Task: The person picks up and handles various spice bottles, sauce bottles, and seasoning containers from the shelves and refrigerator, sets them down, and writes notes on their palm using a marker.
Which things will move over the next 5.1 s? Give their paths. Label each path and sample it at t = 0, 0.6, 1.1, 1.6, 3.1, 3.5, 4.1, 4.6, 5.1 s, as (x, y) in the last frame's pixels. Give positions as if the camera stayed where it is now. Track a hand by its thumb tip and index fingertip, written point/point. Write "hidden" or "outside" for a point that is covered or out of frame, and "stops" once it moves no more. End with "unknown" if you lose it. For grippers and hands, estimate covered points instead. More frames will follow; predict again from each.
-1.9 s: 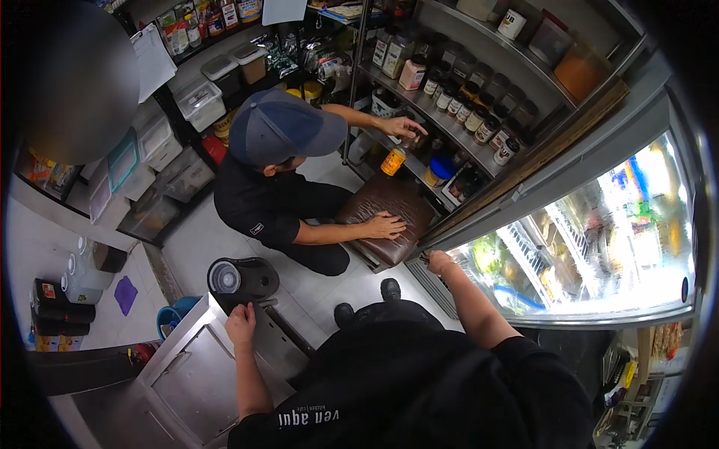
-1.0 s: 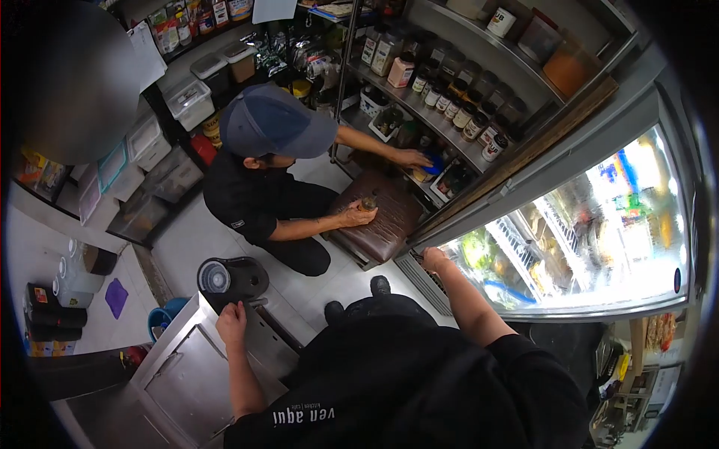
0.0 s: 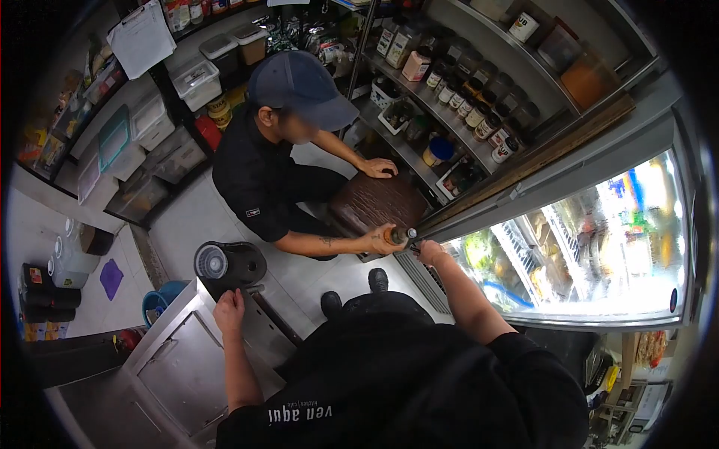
glass sauce bottle with orange label: (397, 236) (415, 235) (434, 220) (449, 242) (462, 279) (461, 281) (465, 277) (455, 269) (565, 332)
black marker: (416, 249) hidden hidden hidden (522, 246) (528, 246) (525, 250) hidden hidden
left hand: (237, 290)/(233, 302) (238, 291)/(234, 303) (241, 285)/(237, 297) (447, 272)/(436, 216) (453, 306)/(438, 254) (455, 310)/(444, 260) (452, 307)/(442, 260) (459, 303)/(452, 266) (542, 353)/(556, 322)
right hand: (417, 257)/(420, 254) (415, 236)/(426, 227) (433, 216)/(440, 213) (465, 246)/(471, 229) (487, 228)/(488, 229) (493, 228)/(491, 231) (499, 235)/(492, 226) (489, 259)/(516, 200) (576, 332)/(577, 328)

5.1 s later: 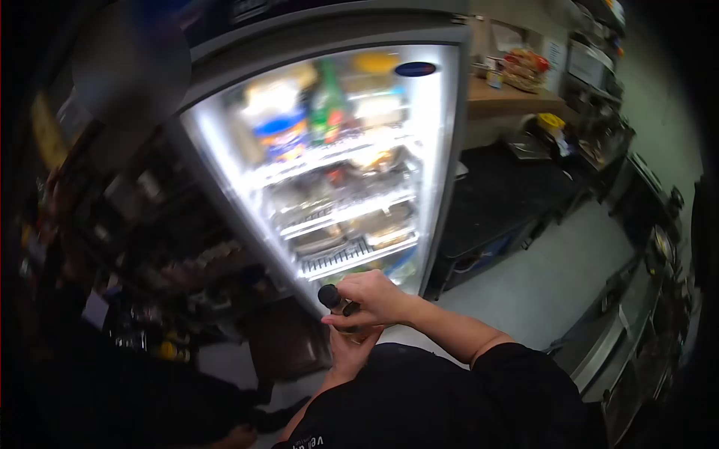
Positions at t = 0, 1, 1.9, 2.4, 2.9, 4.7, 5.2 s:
glass sauce bottle with orange label: (348, 317) (504, 114) (445, 79) stops
black marker: hidden hidden hidden hidden hidden (504, 263) (508, 303)
left hand: (385, 331)/(354, 306) (515, 129)/(495, 114) (453, 88)/(437, 82) (510, 212)/(505, 195) (491, 261)/(480, 248) (674, 205)/(688, 192) (528, 358)/(523, 383)
right hand: (330, 324)/(347, 303) (549, 199)/(541, 192) (620, 139)/(618, 142) (605, 130)/(602, 132) (619, 130)/(616, 133) (509, 261)/(502, 264) (512, 301)/(505, 306)

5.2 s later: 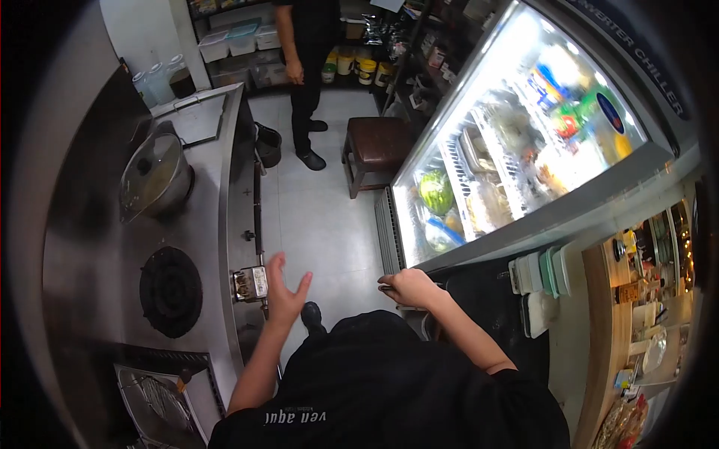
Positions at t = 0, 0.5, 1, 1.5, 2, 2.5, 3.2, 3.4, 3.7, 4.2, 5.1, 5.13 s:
black marker: (385, 287) (351, 276) (349, 267) (343, 231) (353, 211) (403, 297) (469, 438) outside outside outside hidden hidden
left hand: (308, 276)/(283, 255) (222, 233)/(211, 227) (226, 225)/(217, 218) (228, 223)/(221, 213) (229, 223)/(222, 212) (228, 225)/(227, 208) (416, 371)/(424, 368) (452, 421)/(461, 418) outside outside unknown
right hand: (386, 292)/(382, 283) (349, 282)/(350, 274) (345, 274)/(350, 269) (341, 233)/(343, 231) (356, 211)/(352, 210) (405, 300)/(411, 302) (467, 442)/(468, 440) outside outside outside unknown

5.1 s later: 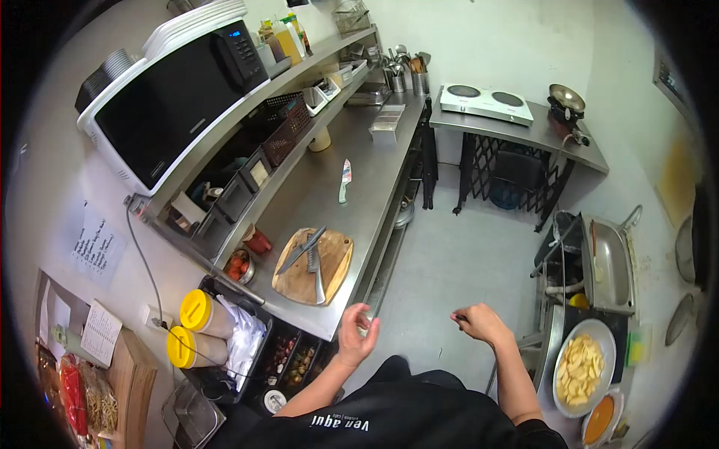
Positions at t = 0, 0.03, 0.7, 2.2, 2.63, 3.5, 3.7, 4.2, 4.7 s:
black marker: (460, 320) (458, 306) (454, 136) (295, 19) (302, 13) (323, 21) (321, 21) (316, 23) (322, 24)
yellow Knorr seasoning tub: (291, 24) (291, 24) (291, 24) (314, 19) (323, 13) (365, 13) stops
green lid of yellow tub: hidden hidden (314, 13) (305, 14) (315, 7) (359, 11) stops
white and green Knorr tub: hidden hidden (300, 43) (300, 43) (300, 43) (300, 43) (300, 43) (314, 39) (320, 37)
left hand: (377, 320)/(364, 306) (374, 311)/(361, 296) (387, 147)/(376, 134) (367, 75)/(366, 71) (365, 55)/(365, 52) (357, 48)/(351, 38) stops
right hand: (456, 317)/(455, 316) (454, 306)/(453, 304) (447, 136)/(446, 134) (289, 24)/(293, 13) (295, 16)/(299, 11) (322, 23)/(320, 18) (300, 35)/(296, 33) (318, 26)/(314, 26) (323, 28)/(319, 26)

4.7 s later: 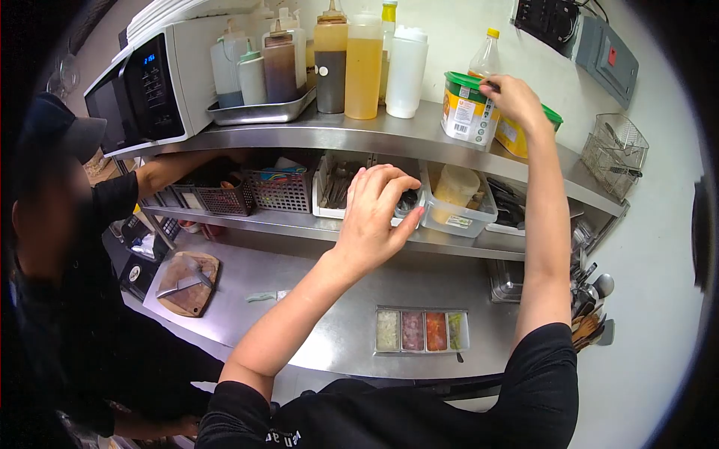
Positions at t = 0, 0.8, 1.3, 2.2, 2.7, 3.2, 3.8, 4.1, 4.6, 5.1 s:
black marker: (492, 85) hidden hidden hidden hidden (390, 320) (347, 338) (314, 341) (231, 359) (131, 359)
yellow Knorr seasoning tub: (517, 136) (516, 139) (403, 289) (316, 335) (350, 323) (339, 323) (311, 332) (285, 343) (227, 358) (146, 384)
green lid of yellow tub: (549, 114) (534, 111) (421, 246) (337, 297) (370, 273) (350, 293) (316, 307) (280, 315) (203, 334) (120, 362)
left hand: (416, 209)/(413, 184) (416, 243)/(409, 218) (385, 287)/(387, 244) (299, 326)/(322, 307) (327, 331)/(348, 312) (305, 326)/(335, 307) (287, 328)/(310, 309) (256, 338)/(277, 319) (197, 356)/(218, 337) (112, 381)/(125, 358)
right hand: (478, 92)/(487, 84) (532, 115)/(562, 116) (437, 276)/(466, 240) (358, 330)/(364, 301) (386, 300)/(387, 288) (361, 318)/(359, 298) (328, 342)/(315, 322) (297, 347)/(280, 330) (220, 363)/(209, 344) (125, 366)/(116, 343)

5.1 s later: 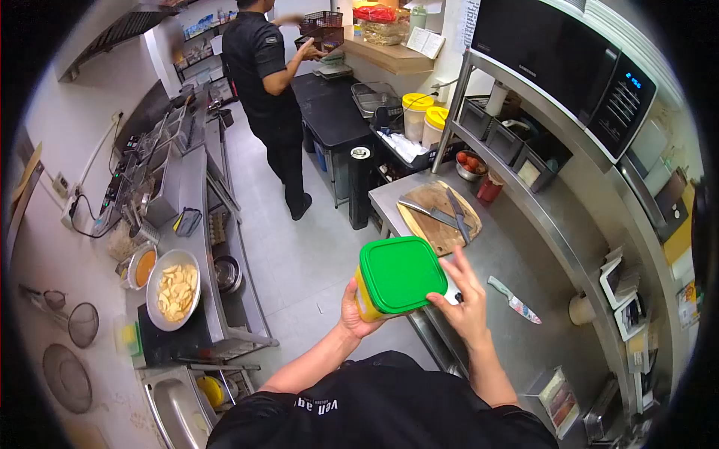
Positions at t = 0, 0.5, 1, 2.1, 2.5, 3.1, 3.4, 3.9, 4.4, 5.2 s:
black marker: (460, 297) hidden hidden hidden (330, 65) (356, 71) (358, 75) (346, 77) (346, 80) hidden
yellow Knorr seasoning tub: (376, 299) (335, 216) (321, 141) (286, 88) (303, 62) (308, 38) (312, 29) (318, 19) (324, 10) hidden
green lid of yellow tub: (402, 273) (350, 192) (321, 123) (294, 82) (306, 55) (303, 28) (305, 20) (315, 14) (324, 7) hidden
left hand: (352, 278)/(388, 262) (304, 198)/(339, 191) (292, 139)/(301, 145) (284, 82)/(280, 73) (301, 58)/(295, 46) (309, 28)/(299, 23) (309, 21)/(293, 20) (354, 40)/(351, 29) (371, 60)/(376, 46) (379, 65)/(379, 48)
right hand: (429, 293)/(444, 261) (363, 225)/(373, 179) (328, 136)/(337, 107) (293, 85)/(304, 71) (317, 67)/(335, 57) (351, 68)/(354, 70) (355, 71)/(359, 74) (347, 74)/(351, 77) (348, 77)/(351, 80) (387, 103)/(390, 107)

